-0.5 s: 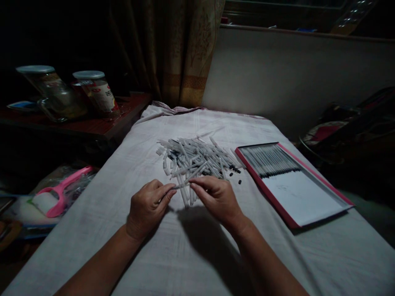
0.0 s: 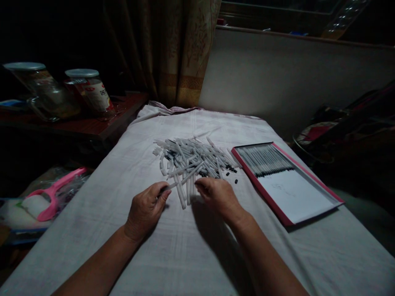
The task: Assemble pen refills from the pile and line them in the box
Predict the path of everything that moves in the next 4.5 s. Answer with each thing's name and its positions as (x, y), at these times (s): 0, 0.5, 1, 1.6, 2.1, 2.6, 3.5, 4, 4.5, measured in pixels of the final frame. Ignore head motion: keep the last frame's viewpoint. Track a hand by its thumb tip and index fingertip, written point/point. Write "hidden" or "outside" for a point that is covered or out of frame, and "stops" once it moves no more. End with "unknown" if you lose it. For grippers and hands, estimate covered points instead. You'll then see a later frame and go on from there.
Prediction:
translucent pen barrel: (172, 187) (174, 190) (175, 192) (177, 191) (179, 191) (180, 194) (185, 200) stops
small black end plug: hidden hidden (209, 182) (189, 188) (184, 190) (185, 193) hidden hidden hidden
left hand: (169, 192)/(169, 187) (174, 195)/(174, 191) (174, 195)/(174, 193) (174, 197)/(177, 191) (174, 197)/(177, 192) (177, 199)/(180, 196) (183, 205)/(184, 202) stops
right hand: (198, 187)/(194, 187) (209, 188)/(209, 189) (211, 186)/(208, 183) (191, 190)/(186, 185) (185, 192)/(180, 188) (185, 191)/(190, 204) (193, 204)/(190, 199) (195, 203)/(192, 206) (193, 203)/(189, 203)

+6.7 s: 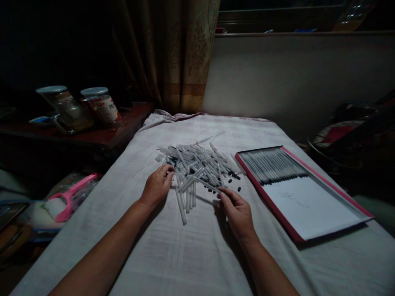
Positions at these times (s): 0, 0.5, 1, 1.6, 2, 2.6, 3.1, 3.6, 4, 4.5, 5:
translucent pen barrel: (209, 186) (211, 185) (207, 191) (208, 191) (209, 188) (200, 196) (199, 194) (199, 195) (198, 199) (197, 200) (269, 156)
clear pen cap: hidden (175, 180) (177, 185) (184, 188) (184, 188) (177, 184) (180, 185) (184, 190) (183, 195) (185, 197) hidden
left hand: (171, 173)/(174, 172) (170, 181)/(178, 178) (175, 186)/(179, 184) (182, 193)/(186, 190) (184, 192)/(184, 190) (177, 180)/(177, 179) (180, 182)/(177, 184) (188, 187)/(184, 189) (190, 198)/(187, 198) (190, 196)/(188, 198) (188, 190)/(187, 188)
right hand: (219, 192)/(217, 190) (222, 191)/(220, 189) (218, 195)/(214, 192) (220, 195)/(216, 192) (220, 194)/(217, 191) (216, 201)/(210, 198) (216, 199)/(209, 196) (213, 202)/(208, 199) (213, 203)/(207, 200) (210, 205)/(203, 203) (277, 163)/(276, 162)

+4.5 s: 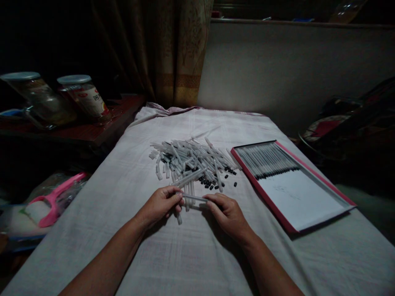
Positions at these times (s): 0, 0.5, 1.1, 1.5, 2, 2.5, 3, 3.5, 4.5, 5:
translucent pen barrel: (194, 197) (264, 151) (255, 159) hidden hidden hidden hidden hidden hidden hidden
translucent pen barrel: (191, 178) (191, 178) (191, 178) (191, 178) (191, 178) (191, 178) (189, 179) (185, 184) (191, 188) (189, 188)
left hand: (186, 194)/(184, 196) (184, 189)/(183, 186) (184, 189)/(183, 187) (182, 188)/(179, 194) (181, 190)/(180, 192) (173, 200)/(177, 194) (175, 197)/(179, 191) (172, 196)/(176, 185) (172, 197)/(176, 188) (172, 197)/(177, 192)
right hand: (207, 202)/(200, 200) (272, 157)/(270, 157) (261, 162)/(259, 162) (235, 165)/(232, 164) (226, 183)/(219, 179) (220, 176)/(216, 177) (202, 180)/(203, 173) (202, 186)/(200, 186) (205, 184)/(208, 185) (214, 185)/(210, 186)

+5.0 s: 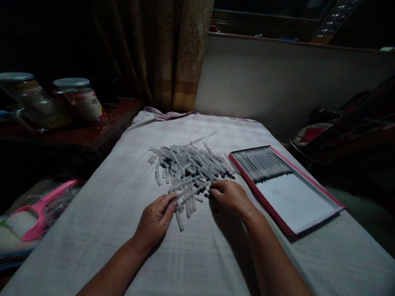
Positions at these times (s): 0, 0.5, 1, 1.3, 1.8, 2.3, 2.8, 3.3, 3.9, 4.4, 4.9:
translucent pen barrel: (191, 194) (192, 193) (192, 193) (188, 192) (171, 189) (174, 190) (174, 193) (174, 194) (180, 195) stops
thin black ink refill: hidden hidden hidden (209, 185) (211, 178) (202, 180) (201, 182) (201, 183) (198, 191) hidden hidden
small black end plug: hidden hidden hidden hidden hidden hidden hidden hidden hidden (206, 194) (196, 192)
left hand: (174, 204)/(179, 198) (176, 203)/(180, 198) (175, 204)/(179, 198) (175, 204)/(179, 195) (166, 198)/(169, 190) (167, 200)/(171, 193) (167, 200)/(172, 193) (167, 201)/(172, 193) (171, 203)/(175, 195) (173, 204)/(176, 197) (173, 205)/(178, 198)
right hand: (214, 190)/(210, 191) (213, 190)/(212, 191) (219, 190)/(217, 191) (225, 190)/(221, 191) (232, 168)/(230, 172) (220, 169)/(218, 175) (220, 170)/(218, 176) (220, 170)/(218, 176) (213, 189)/(209, 191) (208, 195)/(206, 197) (198, 195)/(195, 192)

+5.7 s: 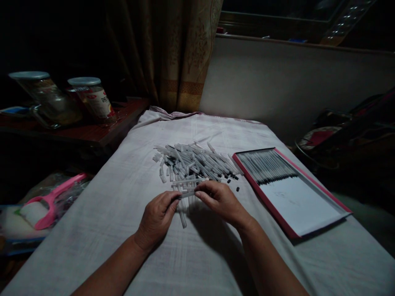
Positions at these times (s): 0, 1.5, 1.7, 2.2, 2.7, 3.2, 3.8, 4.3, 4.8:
translucent pen barrel: (187, 194) (188, 193) (189, 195) (192, 201) (204, 202) (210, 197) (212, 197) (204, 206) (204, 218)
clear pen cap: hidden hidden hidden hidden hidden hidden (184, 190) (186, 201) (191, 218)
left hand: (177, 201)/(182, 195) (178, 201)/(182, 196) (179, 202)/(183, 197) (182, 207)/(186, 200) (198, 201)/(199, 196) (191, 177)/(190, 176) (183, 193)/(185, 188) (186, 205)/(187, 199) (191, 222)/(194, 219)
right hand: (196, 192)/(195, 196) (199, 195)/(195, 195) (198, 193)/(201, 205) (203, 198)/(203, 208) (215, 209)/(208, 208) (225, 206)/(217, 201) (230, 206)/(221, 201) (225, 212)/(217, 210) (219, 220)/(213, 222)

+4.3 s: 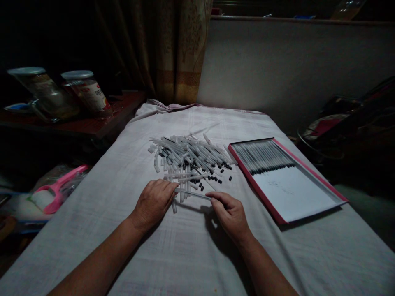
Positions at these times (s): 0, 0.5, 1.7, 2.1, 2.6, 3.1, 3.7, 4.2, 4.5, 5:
translucent pen barrel: (193, 194) (192, 205) (254, 155) (254, 154) hidden hidden hidden hidden hidden hidden
translucent pen barrel: (177, 170) (177, 170) (177, 170) (177, 170) (188, 179) (178, 187) (164, 195) (164, 188) (154, 189) (167, 180)
clear pen cap: (177, 189) (180, 204) hidden hidden hidden hidden hidden hidden hidden hidden
left hand: (176, 193)/(178, 188) (179, 208)/(183, 206) (171, 184)/(173, 177) (171, 184)/(174, 178) (171, 183)/(173, 188) (171, 186)/(175, 179) (175, 195)/(177, 194) (167, 191)/(171, 186) (155, 176)/(161, 174) (158, 182)/(159, 178)
right hand: (212, 199)/(205, 197) (206, 206)/(201, 208) (258, 157)/(258, 157) (260, 156)/(258, 156) (208, 177)/(206, 173) (193, 194)/(192, 193) (207, 187)/(206, 185) (218, 185)/(218, 187) (224, 183)/(224, 181) (228, 181)/(225, 180)

